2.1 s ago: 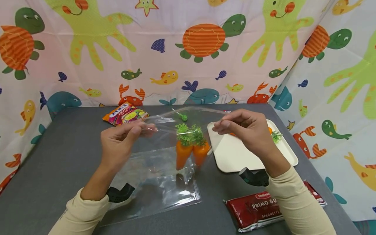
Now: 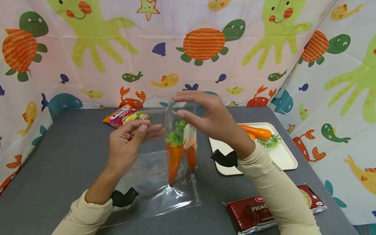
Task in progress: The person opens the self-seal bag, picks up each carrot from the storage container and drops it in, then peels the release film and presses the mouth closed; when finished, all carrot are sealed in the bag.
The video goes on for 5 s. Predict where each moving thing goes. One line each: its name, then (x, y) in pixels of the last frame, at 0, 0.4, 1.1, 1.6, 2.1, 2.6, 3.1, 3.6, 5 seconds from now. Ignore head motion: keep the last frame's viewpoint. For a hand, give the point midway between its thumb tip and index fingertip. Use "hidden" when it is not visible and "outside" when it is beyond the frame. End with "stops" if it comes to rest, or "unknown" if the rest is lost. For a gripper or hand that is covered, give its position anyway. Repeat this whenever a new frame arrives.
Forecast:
clear bag with two carrots: (173, 147) (174, 148) (174, 151) (174, 152) (175, 153) stops
left hand: (153, 125) (158, 124) (162, 127) (164, 130) stops
right hand: (178, 108) (159, 110) (160, 113) (163, 118) (167, 121) (169, 119) (170, 123) (172, 116) (170, 119)

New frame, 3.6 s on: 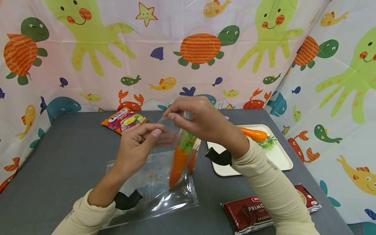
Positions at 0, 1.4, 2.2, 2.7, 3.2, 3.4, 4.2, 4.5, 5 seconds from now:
clear bag with two carrots: (175, 153) (172, 155) (172, 157) (174, 157) (173, 157) (171, 156) (167, 155) stops
thin release film strip: hidden hidden hidden hidden (180, 118) (182, 118) (186, 120) (189, 124) (193, 125)
left hand: (166, 131) (164, 131) (165, 132) (168, 133) (165, 135) (163, 134) (154, 129) (152, 129) (150, 128)
right hand: (170, 116) (168, 120) (171, 116) (175, 114) (190, 97) (192, 97) (195, 117) (198, 128) (202, 130)

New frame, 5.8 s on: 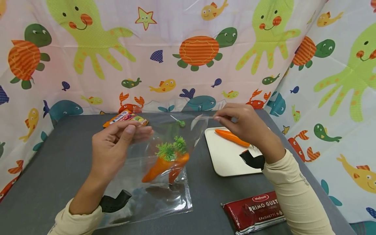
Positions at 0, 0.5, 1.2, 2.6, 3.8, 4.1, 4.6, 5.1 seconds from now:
clear bag with two carrots: (162, 154) (160, 154) (153, 153) (141, 151) (143, 153) stops
thin release film strip: (203, 118) (211, 120) (213, 120) (205, 168) (215, 180) stops
left hand: (141, 126) (137, 124) (131, 122) (111, 118) (112, 118) (117, 119) (119, 120) (121, 121)
right hand: (217, 121) (227, 121) (237, 121) (225, 166) (247, 173) (246, 163) (209, 154) (182, 151)

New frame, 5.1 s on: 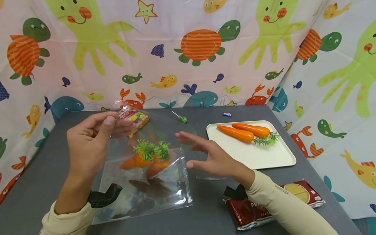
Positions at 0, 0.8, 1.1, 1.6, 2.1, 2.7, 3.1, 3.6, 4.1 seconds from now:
clear bag with two carrots: (145, 153) (147, 152) (147, 151) (148, 151) (155, 147) (171, 150) (173, 151) (172, 152) (172, 154)
left hand: (121, 117) (122, 117) (124, 117) (122, 116) (121, 115) (135, 126) (137, 129) (135, 129) (135, 134)
right hand: (184, 148) (182, 138) (183, 138) (187, 133) (194, 128) (206, 126) (207, 126) (208, 127) (212, 130)

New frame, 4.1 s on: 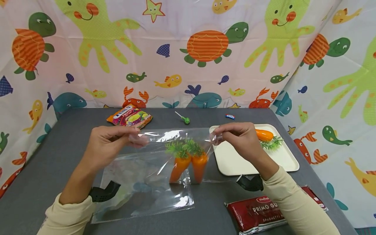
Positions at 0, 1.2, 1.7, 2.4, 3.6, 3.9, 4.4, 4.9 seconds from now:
clear bag with two carrots: (177, 156) (179, 156) (182, 155) (181, 157) (179, 162) (177, 166) (164, 165) (142, 167)
left hand: (141, 134) (143, 134) (148, 135) (158, 135) (166, 155) (167, 153) (149, 140) (128, 139)
right hand: (219, 133) (216, 126) (212, 127) (200, 137) (203, 138) (197, 147) (186, 145) (167, 149)

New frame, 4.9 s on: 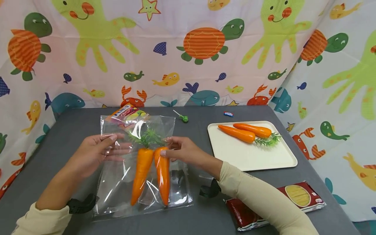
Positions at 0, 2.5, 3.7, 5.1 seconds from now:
clear bag with two carrots: (139, 165) (64, 179) stops
left hand: (125, 138) (43, 151) (158, 171) (175, 172)
right hand: (165, 147) (113, 159) (174, 155) (190, 173)

